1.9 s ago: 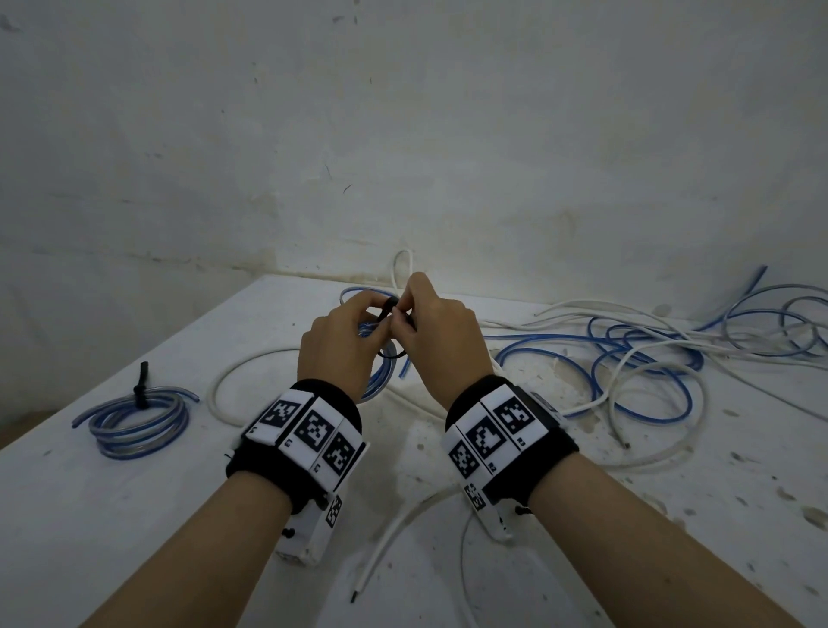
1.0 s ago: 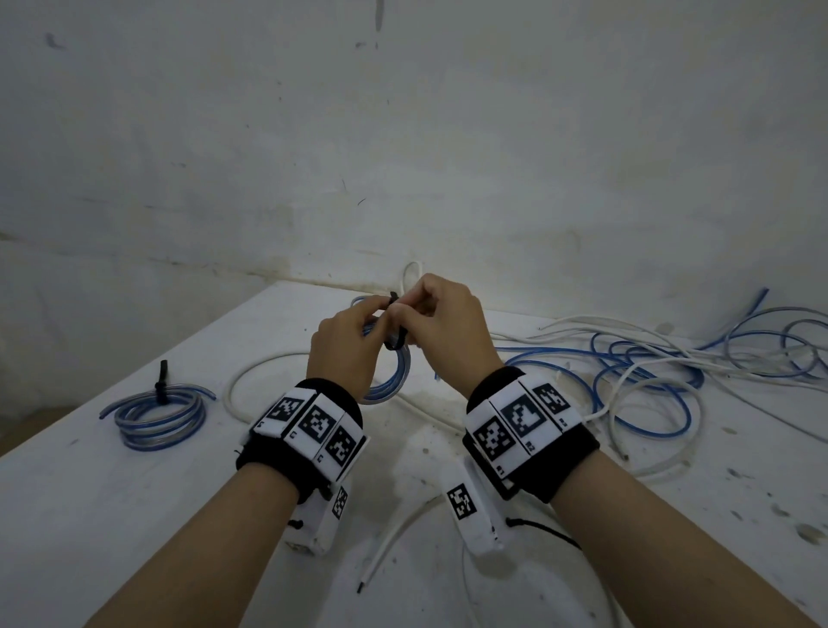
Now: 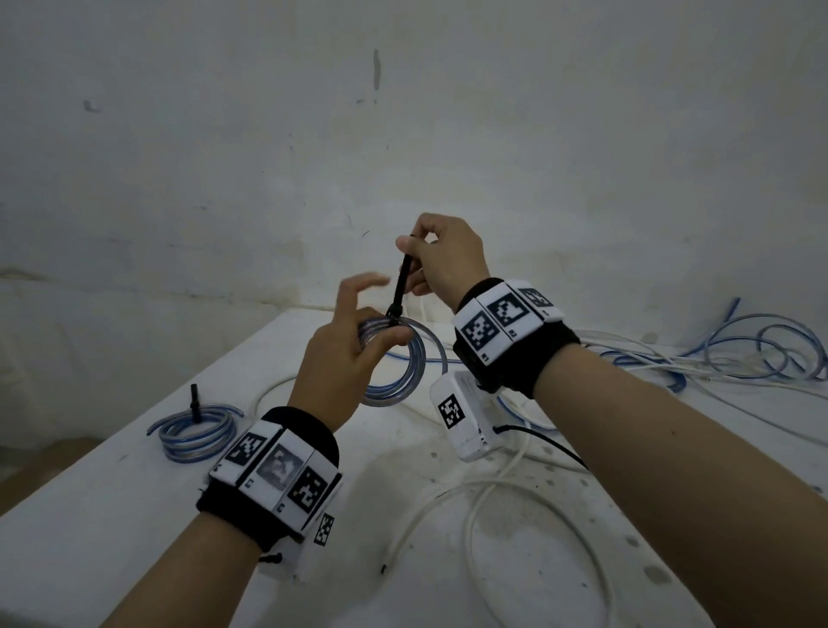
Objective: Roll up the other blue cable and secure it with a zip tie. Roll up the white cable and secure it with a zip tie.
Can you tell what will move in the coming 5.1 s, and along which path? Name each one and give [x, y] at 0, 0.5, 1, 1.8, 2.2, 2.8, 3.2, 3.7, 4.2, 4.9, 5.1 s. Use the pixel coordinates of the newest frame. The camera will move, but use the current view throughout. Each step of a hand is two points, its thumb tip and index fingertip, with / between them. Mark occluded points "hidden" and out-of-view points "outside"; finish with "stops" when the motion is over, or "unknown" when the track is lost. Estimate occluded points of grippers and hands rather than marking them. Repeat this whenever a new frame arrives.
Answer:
blue cable: [392, 361] [315, 342] [243, 327] [209, 391] stops
white cable: [269, 390] [269, 390] [269, 390] [269, 390] [263, 404] [346, 362] [488, 333] [521, 359] [525, 321] [516, 286] [450, 198]
black zip tie: [400, 285] [323, 264] [236, 302] [192, 378] stops
left hand: [411, 324]/[402, 298] [326, 303]/[329, 308] [237, 335]/[214, 315] [192, 453]/[188, 401] [221, 427]/[203, 403] [308, 334]/[305, 331] [453, 291]/[467, 301] [528, 275]/[529, 313] [514, 250]/[534, 288] [530, 201]/[529, 215] [434, 111]/[444, 110]
right hand: [400, 236]/[412, 251] [318, 224]/[317, 245] [266, 324]/[275, 326] [222, 384]/[241, 375] [269, 434]/[290, 414] [388, 365]/[397, 359] [538, 267]/[522, 273] [542, 296]/[512, 267] [542, 258]/[509, 230] [531, 254]/[524, 275] [548, 316]/[547, 335]

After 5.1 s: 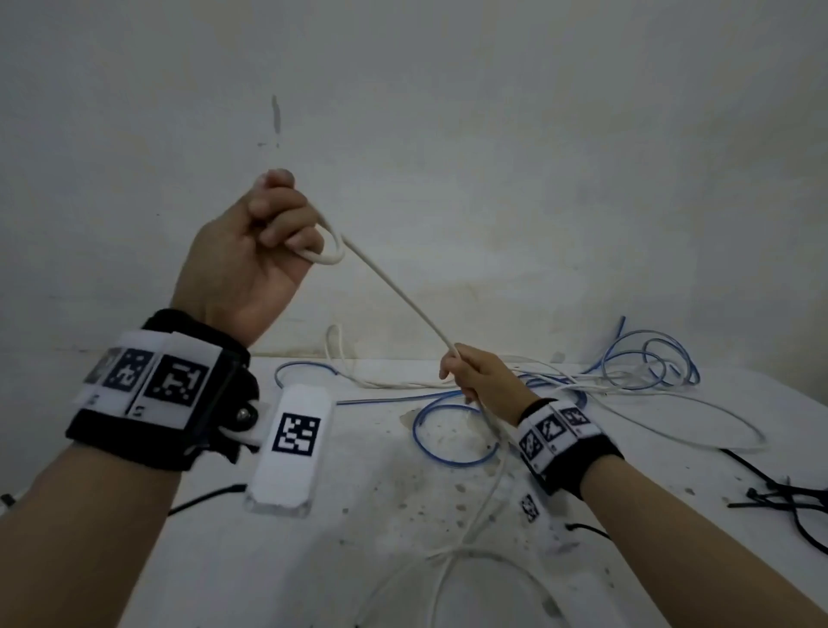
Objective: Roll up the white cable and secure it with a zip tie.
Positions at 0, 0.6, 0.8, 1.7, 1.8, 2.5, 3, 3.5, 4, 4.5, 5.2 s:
white cable: [334, 253] [369, 384] [377, 378] [374, 384] [378, 363] [324, 362] [317, 330] [331, 378] [379, 359] [321, 354] [303, 341]
left hand: [289, 181]/[294, 183] [382, 346]/[383, 385] [381, 342]/[371, 373] [353, 339]/[356, 388] [354, 329]/[353, 371] [360, 353]/[358, 379] [270, 277]/[280, 292] [356, 353]/[352, 381] [357, 309]/[359, 347] [352, 357]/[345, 382] [260, 286]/[287, 316]
right hand: [446, 357]/[445, 376] [387, 379]/[377, 376] [413, 306]/[409, 309] [402, 299]/[398, 317] [404, 306]/[392, 323] [366, 400]/[378, 404] [366, 452]/[367, 447] [366, 379]/[380, 380] [417, 344]/[399, 347] [385, 477]/[365, 501] [402, 426]/[395, 437]

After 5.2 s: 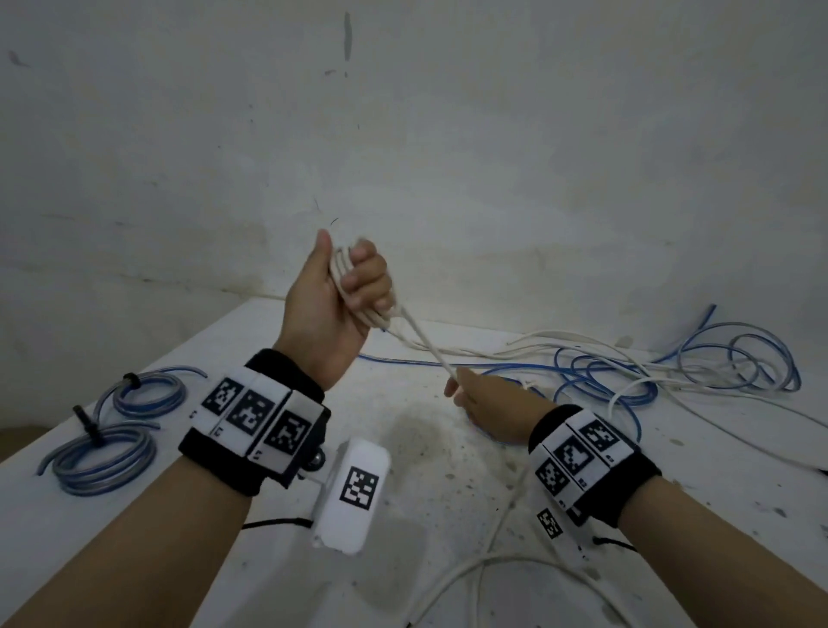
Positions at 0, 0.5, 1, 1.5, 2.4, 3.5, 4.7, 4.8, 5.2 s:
white cable: [366, 291] [401, 365] [447, 375] [419, 377] [463, 366] [670, 418] [395, 370] [373, 367] [367, 381]
black zip tie: hidden hidden hidden hidden hidden outside [472, 338] [419, 342] [386, 344]
left hand: [329, 224]/[360, 260] [441, 352]/[429, 389] [444, 335]/[417, 375] [429, 356]/[421, 385] [447, 288]/[454, 338] [674, 353]/[649, 385] [388, 305]/[385, 342] [360, 307]/[360, 345] [345, 319]/[357, 329]
right hand: [460, 395]/[449, 405] [430, 459]/[448, 454] [449, 318]/[450, 338] [428, 354]/[422, 350] [494, 352]/[491, 324] outside [453, 357]/[452, 347] [403, 359]/[407, 356] [373, 359]/[378, 359]

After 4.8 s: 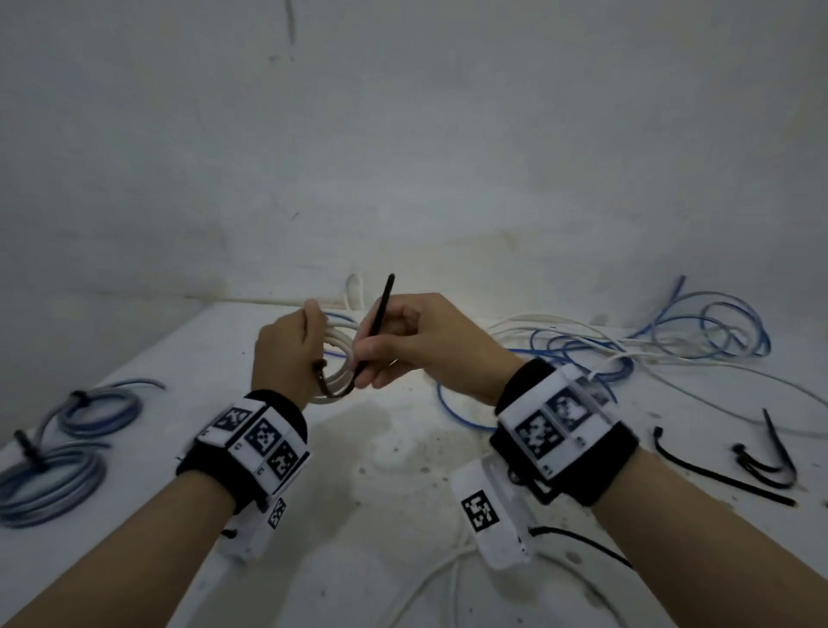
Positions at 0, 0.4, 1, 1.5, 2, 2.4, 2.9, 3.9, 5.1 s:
white cable: [333, 363] [335, 378] [342, 396] [338, 395] [336, 395] [342, 400] [334, 393] [357, 395] [331, 402]
black zip tie: [374, 330] [346, 337] [344, 321] [349, 328] [339, 333] [346, 337] [337, 330] [368, 328] [339, 328]
left hand: [313, 299]/[318, 340] [302, 313]/[316, 323] [328, 329]/[348, 347] [325, 331]/[348, 341] [323, 331]/[347, 339] [346, 333]/[355, 342] [334, 327]/[349, 334] [373, 372]/[363, 336] [332, 368]/[318, 346]
right hand: [358, 350]/[360, 347] [332, 353]/[334, 353] [335, 327]/[356, 266] [345, 328]/[348, 309] [342, 330]/[348, 335] [350, 326]/[353, 327] [343, 334]/[350, 336] [363, 272]/[353, 300] [326, 272]/[307, 302]

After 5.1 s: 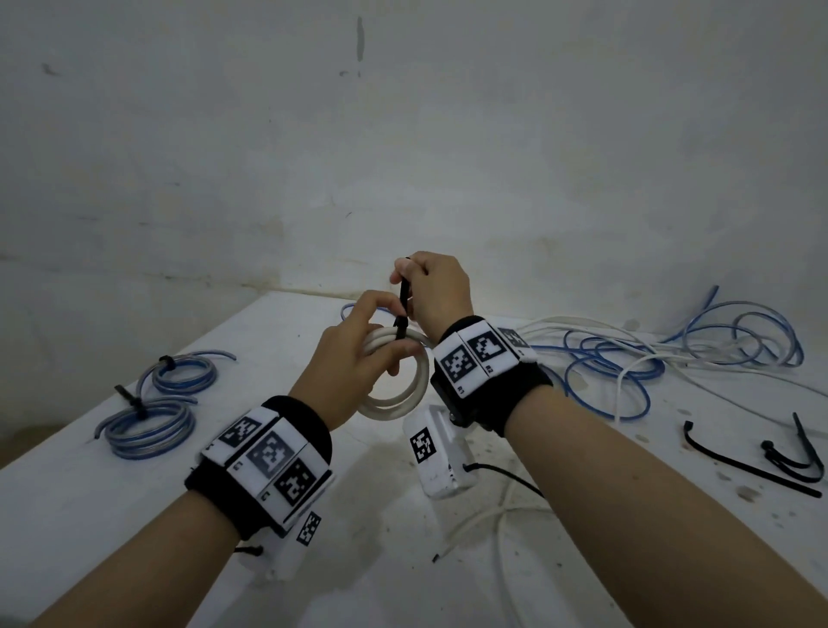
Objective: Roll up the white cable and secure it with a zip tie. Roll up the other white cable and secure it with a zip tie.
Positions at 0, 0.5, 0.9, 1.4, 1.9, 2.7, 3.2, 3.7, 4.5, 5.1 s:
coiled blue cable: [149, 427] [140, 423] [132, 419] [110, 419] [101, 419] [184, 389] stops
white cable: [393, 373] [288, 365] [272, 408] [248, 416] [158, 438] [195, 432] stops
white cable: [501, 513] [501, 513] [501, 513] [501, 513] [501, 513] [501, 513] [513, 481] [526, 360] [483, 262] [484, 253]
black zip tie: [404, 308] [295, 336] [290, 377] [284, 382] [214, 383] [201, 401] stops
left hand: [409, 334]/[402, 314] [255, 349]/[241, 331] [144, 442]/[176, 397] [104, 432]/[144, 407] [109, 432]/[127, 426] [392, 385]/[393, 382] [471, 446]/[469, 446] [512, 283]/[519, 286] [489, 250]/[503, 271] [496, 243]/[517, 236]
right hand: [399, 258]/[384, 282] [303, 321]/[308, 327] [273, 383]/[289, 373] [242, 449]/[273, 395] [152, 482]/[185, 411] [520, 496]/[491, 467] [506, 430]/[503, 420] [514, 257]/[518, 281] [605, 218]/[617, 227] [516, 241]/[492, 244]

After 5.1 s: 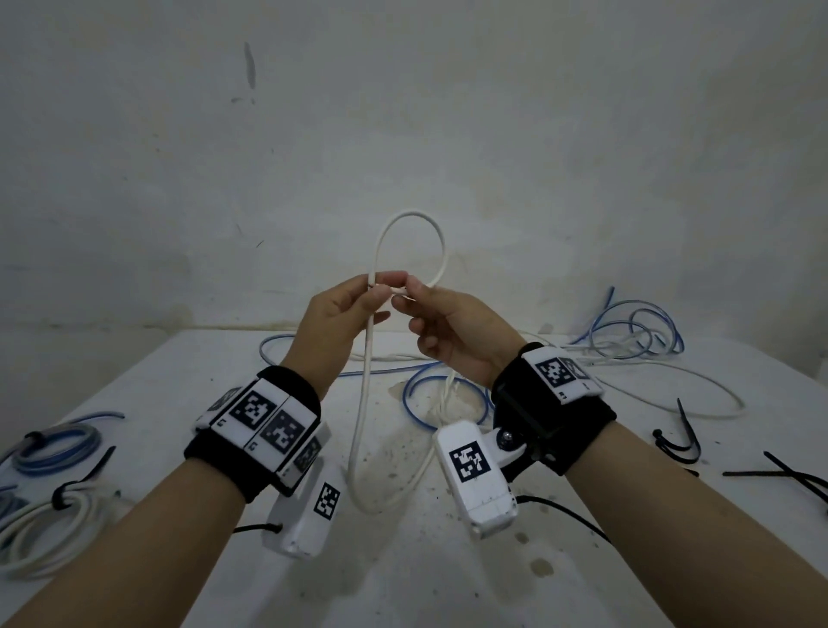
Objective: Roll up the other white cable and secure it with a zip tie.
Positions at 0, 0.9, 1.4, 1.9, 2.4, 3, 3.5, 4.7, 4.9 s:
white cable: [378, 291] [281, 324] [402, 351] [319, 321] [363, 369] [377, 390] [400, 368] [363, 368] [327, 377]
left hand: [385, 284]/[405, 276] [244, 268]/[245, 289] [342, 301]/[402, 345] [282, 276]/[281, 289] [342, 316]/[331, 346] [370, 335]/[375, 361] [392, 375]/[380, 391] [369, 374]/[351, 395] [325, 333]/[322, 359]
right hand: [406, 279]/[384, 283] [455, 326]/[483, 349] [402, 316]/[397, 332] [396, 390]/[423, 415] [445, 390]/[473, 376] [433, 361]/[442, 361] [437, 337]/[458, 342] [425, 365]/[410, 325] [416, 357]/[436, 381]

